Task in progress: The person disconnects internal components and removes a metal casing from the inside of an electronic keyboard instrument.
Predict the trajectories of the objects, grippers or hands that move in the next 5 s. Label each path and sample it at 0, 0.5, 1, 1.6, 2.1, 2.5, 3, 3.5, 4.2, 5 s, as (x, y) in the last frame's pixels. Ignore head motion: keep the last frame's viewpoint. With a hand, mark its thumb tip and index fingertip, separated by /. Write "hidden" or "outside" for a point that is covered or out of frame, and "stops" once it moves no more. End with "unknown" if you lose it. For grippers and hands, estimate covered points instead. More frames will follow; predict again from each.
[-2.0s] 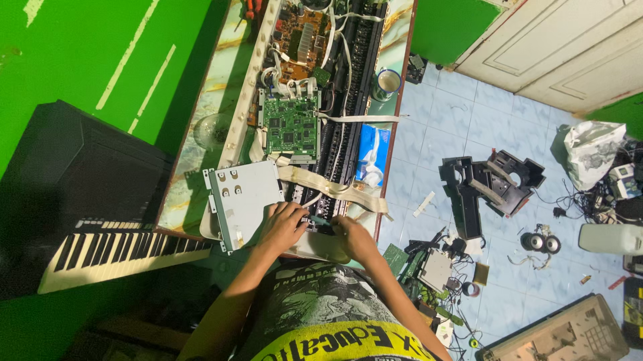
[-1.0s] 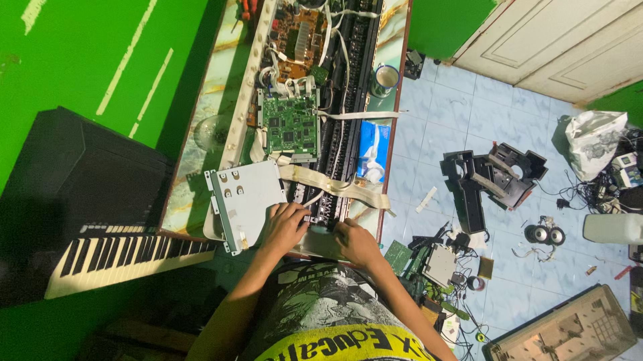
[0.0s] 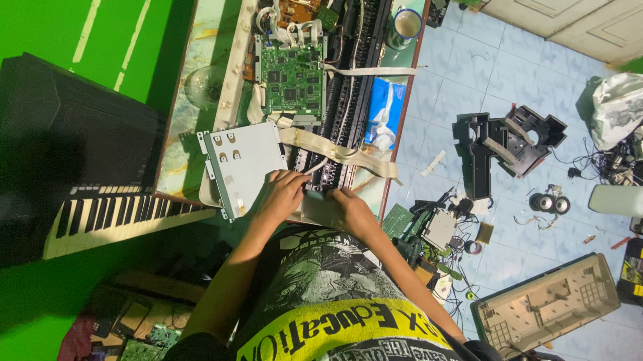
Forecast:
teal toothbrush: (321, 196) (320, 193) (321, 196) (331, 196) (325, 195) (327, 200) (330, 198) (336, 200) (343, 193) (352, 195)
left hand: (302, 188)/(308, 178) (301, 187)/(307, 177) (301, 187)/(307, 178) (303, 187)/(308, 178) (299, 184)/(306, 176) (301, 185)/(306, 177) (302, 186)/(306, 177) (300, 185)/(305, 177) (309, 189)/(311, 180) (325, 193)/(327, 186)
right hand: (332, 220)/(329, 196) (333, 207)/(327, 191) (335, 212)/(334, 196) (337, 206)/(344, 198) (336, 210)/(336, 195) (334, 206)/(339, 200) (344, 205)/(347, 199) (348, 213)/(348, 197) (350, 202)/(355, 195) (362, 203)/(367, 196)

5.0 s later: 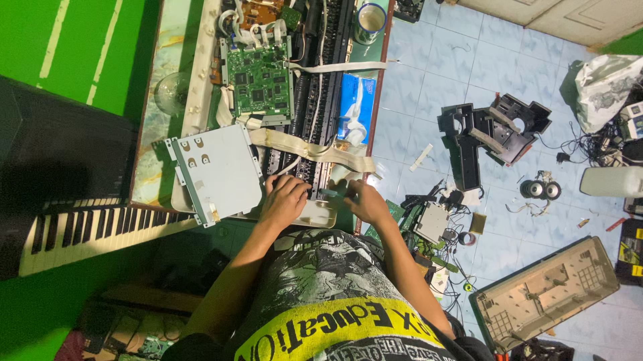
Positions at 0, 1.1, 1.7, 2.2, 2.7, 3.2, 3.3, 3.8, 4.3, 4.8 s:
teal toothbrush: (336, 194) (329, 205) (330, 195) (304, 183) (303, 178) hidden hidden hidden hidden hidden
left hand: (307, 194)/(308, 187) (310, 195)/(313, 187) (281, 184)/(279, 177) (274, 180)/(273, 177) (274, 178)/(273, 173) (269, 171)/(268, 168) (268, 169)/(267, 166) (266, 169)/(268, 161) stops
right hand: (346, 201)/(350, 194) (339, 209)/(338, 199) (344, 202)/(343, 195) (319, 187)/(314, 182) (319, 182)/(318, 176) (319, 173)/(306, 166) (311, 178)/(307, 177) (310, 191)/(304, 186) (309, 185)/(304, 179) (312, 174)/(308, 167)

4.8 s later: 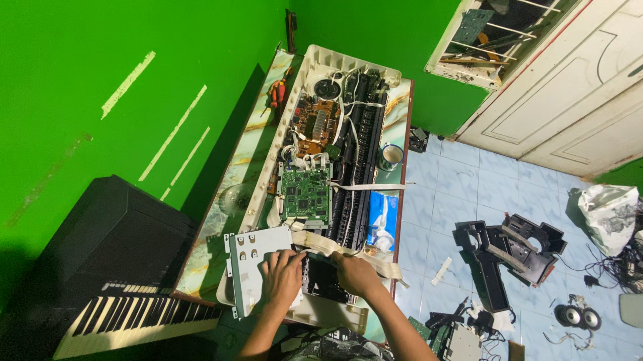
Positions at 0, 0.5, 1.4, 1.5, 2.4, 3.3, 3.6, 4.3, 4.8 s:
left hand: (300, 266)/(302, 253) (302, 260)/(305, 245) (303, 259)/(305, 243) (303, 260)/(304, 242) (299, 257)/(301, 238) (300, 259)/(302, 240) stops
right hand: (342, 268)/(337, 261) (343, 265)/(325, 250) (344, 270)/(339, 270) (346, 261)/(339, 253) (340, 263)/(338, 260) (340, 281)/(334, 277) (344, 262)/(345, 263) (340, 281)/(331, 273) (345, 275)/(333, 264)

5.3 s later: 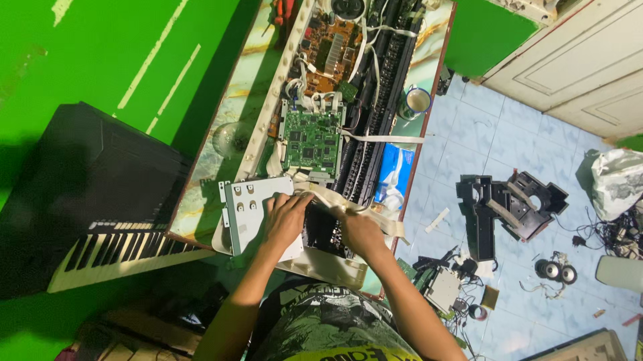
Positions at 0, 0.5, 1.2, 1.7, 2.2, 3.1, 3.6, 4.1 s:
teal toothbrush: (330, 211) (323, 214) (325, 223) (330, 223) (327, 230) (323, 241) stops
left hand: (302, 209)/(309, 194) (304, 210)/(310, 193) (305, 209)/(310, 193) (302, 208)/(310, 193) (304, 216)/(311, 199) (306, 237)/(309, 227) (309, 242)/(312, 233) (305, 243)/(308, 233)
right hand: (352, 225)/(337, 208) (344, 229)/(330, 214) (346, 236)/(327, 221) (349, 236)/(328, 220) (344, 249)/(324, 241) (336, 257)/(333, 241) (337, 256)/(334, 240) (338, 258)/(339, 243)

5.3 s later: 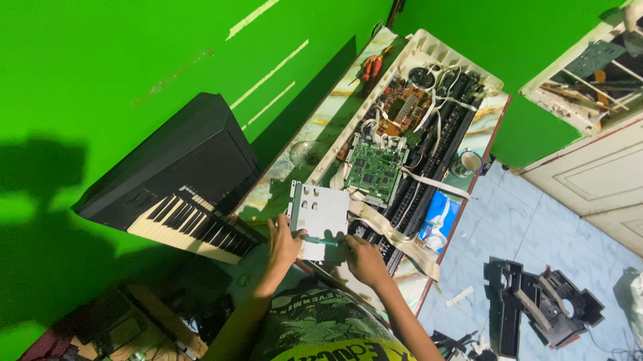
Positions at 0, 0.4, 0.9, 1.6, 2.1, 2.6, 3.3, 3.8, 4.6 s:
silver metal drive casing: (320, 222) (315, 221) (316, 219) (310, 232) (311, 238) (320, 240) (334, 240) (351, 239) (358, 233)
teal toothbrush: (325, 242) (325, 237) (322, 242) (331, 215) (333, 215) (342, 229) (351, 235) (373, 237) (362, 272)
left hand: (304, 233)/(287, 220) (304, 229)/(288, 217) (294, 226)/(291, 219) (280, 240)/(279, 232) (279, 244)/(281, 234) (286, 244)/(288, 237) (300, 244)/(301, 237) (319, 238)/(323, 234) (326, 232)/(330, 230)
right hand: (347, 253)/(344, 240) (341, 246)/(341, 237) (338, 247)/(336, 241) (350, 228)/(349, 223) (355, 232)/(354, 220) (360, 242)/(360, 234) (372, 252)/(376, 243) (385, 252)/(390, 241) (382, 283)/(381, 276)

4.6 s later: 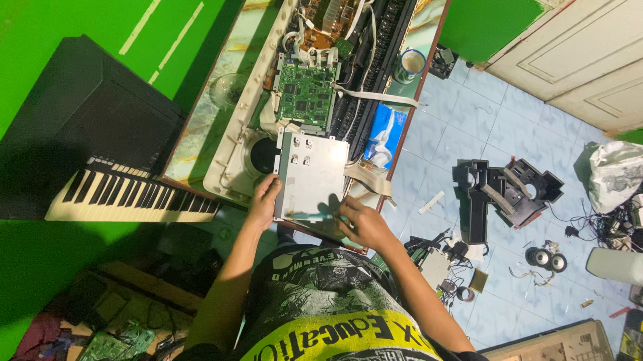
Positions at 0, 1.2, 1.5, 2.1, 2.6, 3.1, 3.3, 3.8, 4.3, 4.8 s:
silver metal drive casing: (310, 176) (299, 176) (301, 179) (296, 187) (298, 189) (293, 187) (291, 186) (299, 182) (306, 185) (305, 190)
teal toothbrush: (318, 217) (323, 224) (327, 195) (323, 208) (324, 187) (332, 175) (320, 204) (310, 192) (315, 190) (320, 203)
left hand: (279, 181)/(285, 179) (265, 181)/(271, 176) (264, 184)/(267, 176) (260, 190)/(264, 183) (262, 192)/(266, 186) (257, 190)/(264, 186) (256, 190)/(262, 185) (263, 186)/(269, 185) (286, 185)/(285, 194) (283, 180)/(294, 190)
right hand: (340, 223)/(339, 216) (341, 229)/(341, 222) (346, 203)/(347, 198) (345, 213)/(342, 209) (341, 197)/(341, 192) (351, 187)/(354, 183) (338, 213)/(341, 206) (333, 199)/(334, 195) (338, 199)/(340, 194) (341, 210)/(338, 201)

